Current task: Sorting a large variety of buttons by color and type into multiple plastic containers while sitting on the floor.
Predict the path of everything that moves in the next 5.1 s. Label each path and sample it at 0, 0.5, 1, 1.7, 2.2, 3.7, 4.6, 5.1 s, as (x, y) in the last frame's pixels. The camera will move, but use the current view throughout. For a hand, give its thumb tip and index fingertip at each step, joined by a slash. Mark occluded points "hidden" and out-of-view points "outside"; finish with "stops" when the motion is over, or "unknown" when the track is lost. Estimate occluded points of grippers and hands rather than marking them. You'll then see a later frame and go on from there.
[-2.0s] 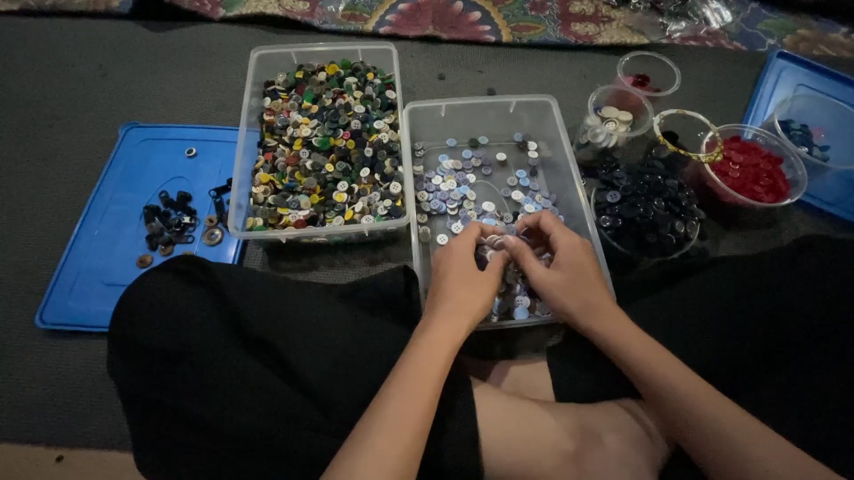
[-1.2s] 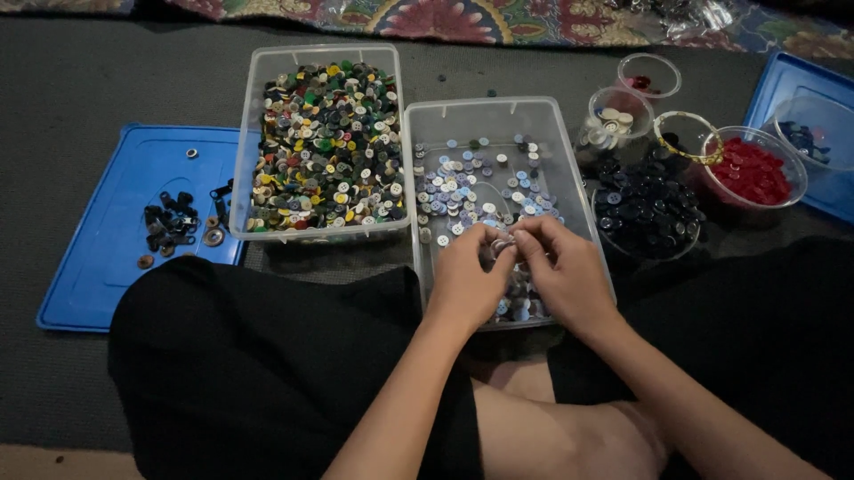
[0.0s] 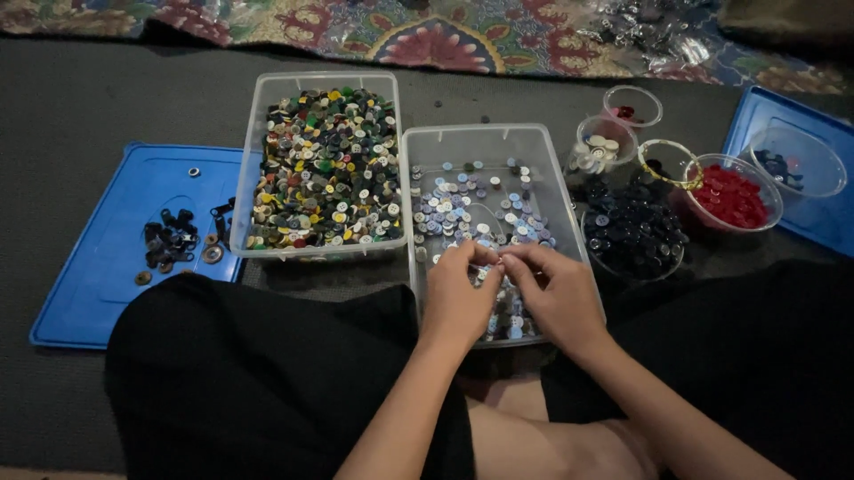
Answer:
bunch of blue and white buttons: (491, 264) (494, 260) (497, 263) (510, 261) (503, 265) (486, 253) (493, 261) (487, 262)
left hand: (498, 270)/(494, 266) (493, 264)/(493, 264) (497, 258)/(498, 261) (500, 234)/(501, 232) (462, 263)/(480, 235) (504, 291)/(469, 261) (483, 253)/(483, 256) (477, 248)/(479, 274)
right hand: (505, 261)/(500, 258) (511, 265)/(504, 250) (513, 262)/(504, 243) (533, 246)/(531, 227) (545, 266)/(532, 243) (513, 257)/(521, 253) (504, 259)/(509, 250) (493, 266)/(489, 253)

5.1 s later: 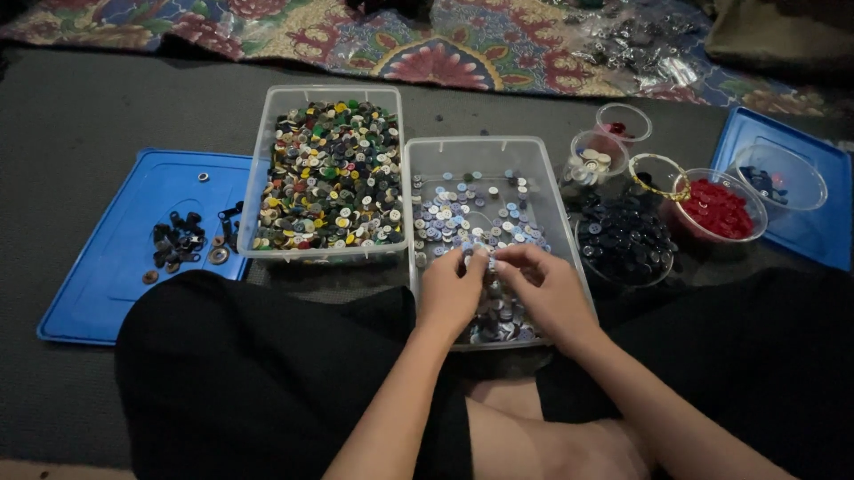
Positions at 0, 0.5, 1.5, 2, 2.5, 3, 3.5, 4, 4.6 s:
small dark button: hidden hidden hidden hidden hidden hidden hidden (485, 299) (635, 210)
left hand: (480, 252)/(481, 279) (480, 253)/(485, 282) (478, 319)/(488, 315) (456, 303)/(469, 282) (464, 305)/(472, 287) (460, 297)/(466, 292) (467, 313)/(470, 298) (457, 296)/(460, 302) (476, 306)/(478, 299)
right hand: (495, 270)/(491, 258) (500, 270)/(498, 263) (531, 316)/(516, 320) (532, 299)/(523, 278) (498, 263)/(493, 257) (529, 267)/(527, 245) (513, 298)/(509, 290) (490, 301)/(485, 303) (651, 217)/(641, 213)

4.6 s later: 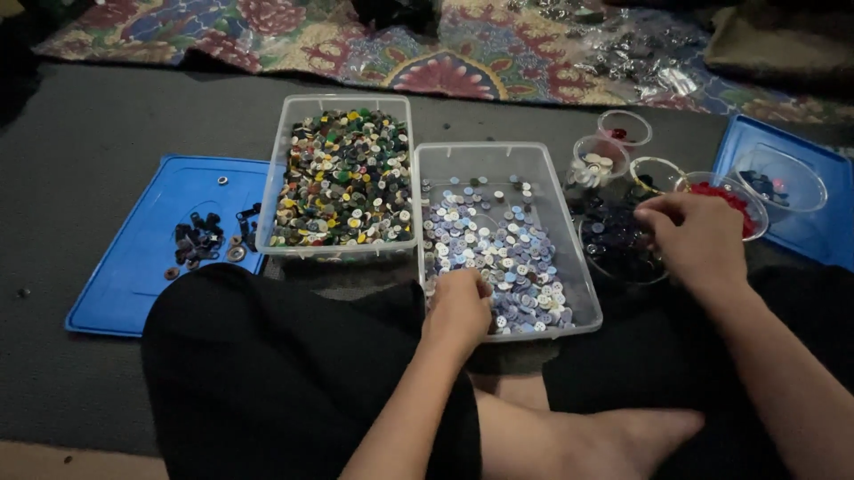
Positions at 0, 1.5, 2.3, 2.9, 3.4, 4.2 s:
left hand: (483, 305)/(484, 299) (508, 259)/(499, 255) (480, 257)/(481, 237) (464, 312)/(483, 301) (468, 297)/(467, 293) (484, 320)/(448, 296)
right hand: (651, 220)/(643, 216) (511, 267)/(513, 267) (536, 262)/(526, 244) (498, 320)/(495, 310) (572, 239)/(575, 228) (547, 274)/(547, 273)

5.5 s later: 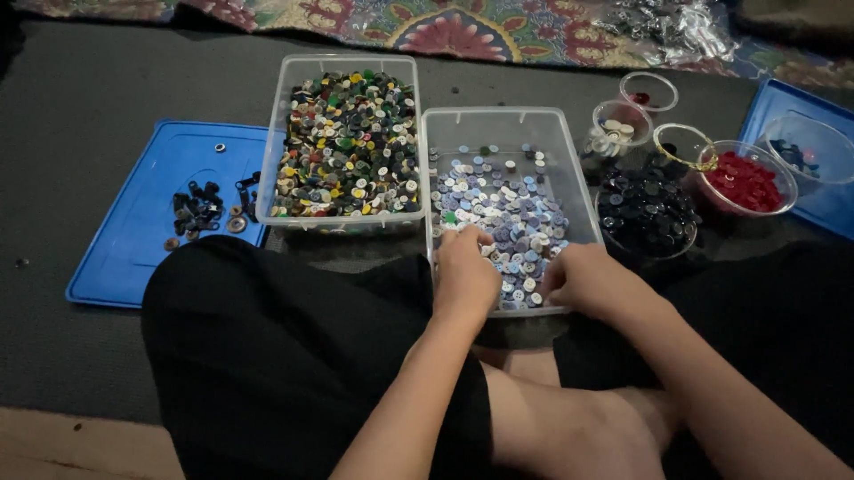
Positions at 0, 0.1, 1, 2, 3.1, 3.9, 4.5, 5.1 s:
bunch of blue and white buttons: (504, 232) (504, 232) (504, 232) (513, 234) (518, 241) stops
left hand: (473, 269)/(489, 247) (474, 273)/(492, 252) (482, 276)/(496, 262) (479, 274)/(478, 243) (499, 280)/(510, 241) (496, 264)/(507, 243) (516, 285)/(505, 281) (468, 252)/(463, 210)
right hand: (552, 302)/(545, 299) (550, 305)/(546, 300) (606, 205)/(605, 212) (525, 268)/(525, 248) (538, 259)/(547, 223) (525, 246)/(526, 236) (519, 281)/(524, 286) (574, 252)/(553, 218)

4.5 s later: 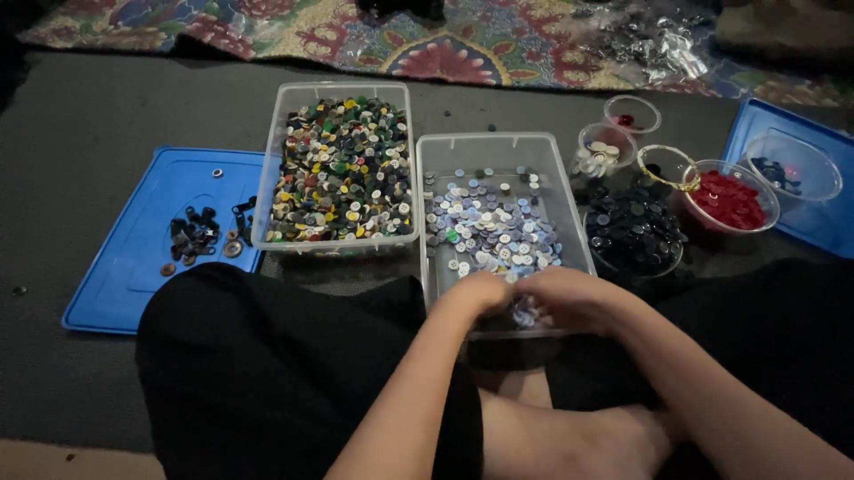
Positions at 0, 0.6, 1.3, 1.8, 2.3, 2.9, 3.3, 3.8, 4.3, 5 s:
left hand: (507, 301)/(497, 297) (458, 270)/(452, 229) (484, 276)/(448, 236) (461, 276)/(446, 241) (455, 244)/(442, 238) (461, 249)/(447, 238) (466, 255)/(450, 236) (467, 259)/(465, 236) (509, 266)/(510, 264) (517, 247)/(506, 254)
right hand: (510, 297)/(515, 302) (561, 268)/(541, 235) (495, 301)/(478, 299) (492, 251)/(527, 214) (482, 279)/(490, 246) (530, 268)/(533, 259) (534, 268)/(529, 266) (534, 271)/(531, 248) (530, 267)/(529, 264) (528, 256)/(523, 249)

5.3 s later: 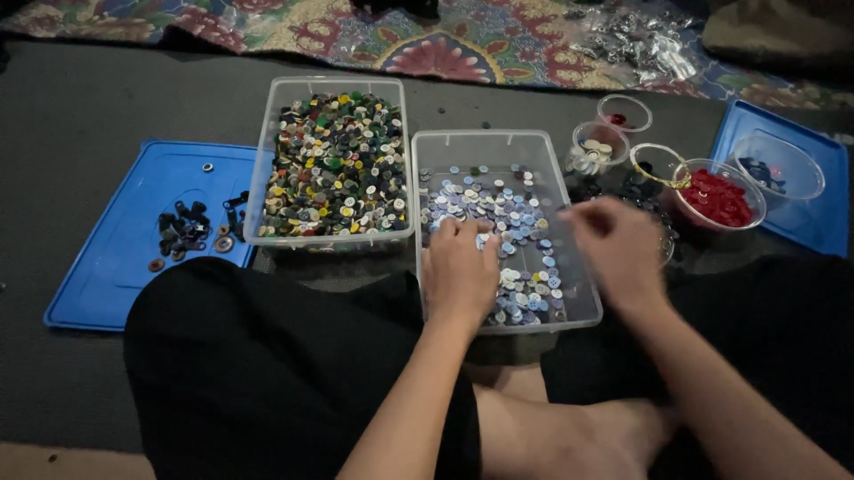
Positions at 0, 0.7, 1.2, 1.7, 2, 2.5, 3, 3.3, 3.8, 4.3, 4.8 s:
bunch of blue and white buttons: (504, 249) (504, 249) (504, 249) (487, 247) (487, 249) (485, 249) (491, 253) (486, 248) (492, 271) (495, 266) (507, 276)
small dark button: (562, 211) (626, 200) hidden hidden hidden hidden hidden hidden hidden hidden hidden
left hand: (498, 242)/(489, 237) (480, 261)/(479, 246) (480, 261)/(482, 252) (467, 265)/(450, 233) (458, 262)/(427, 230) (447, 226)/(426, 229) (492, 248)/(490, 244) (475, 223)/(444, 191) (524, 307)/(534, 290) (465, 295)/(483, 259) (476, 228)/(467, 200)
right hand: (566, 218)/(571, 215) (636, 207)/(636, 196) (552, 210)/(555, 205) (480, 220)/(499, 204) (493, 233)/(519, 209) (473, 321)/(451, 299) (513, 287)/(504, 284) (508, 282)/(506, 285) (523, 269)/(531, 310) (519, 278)/(530, 317) (505, 221)/(518, 188)

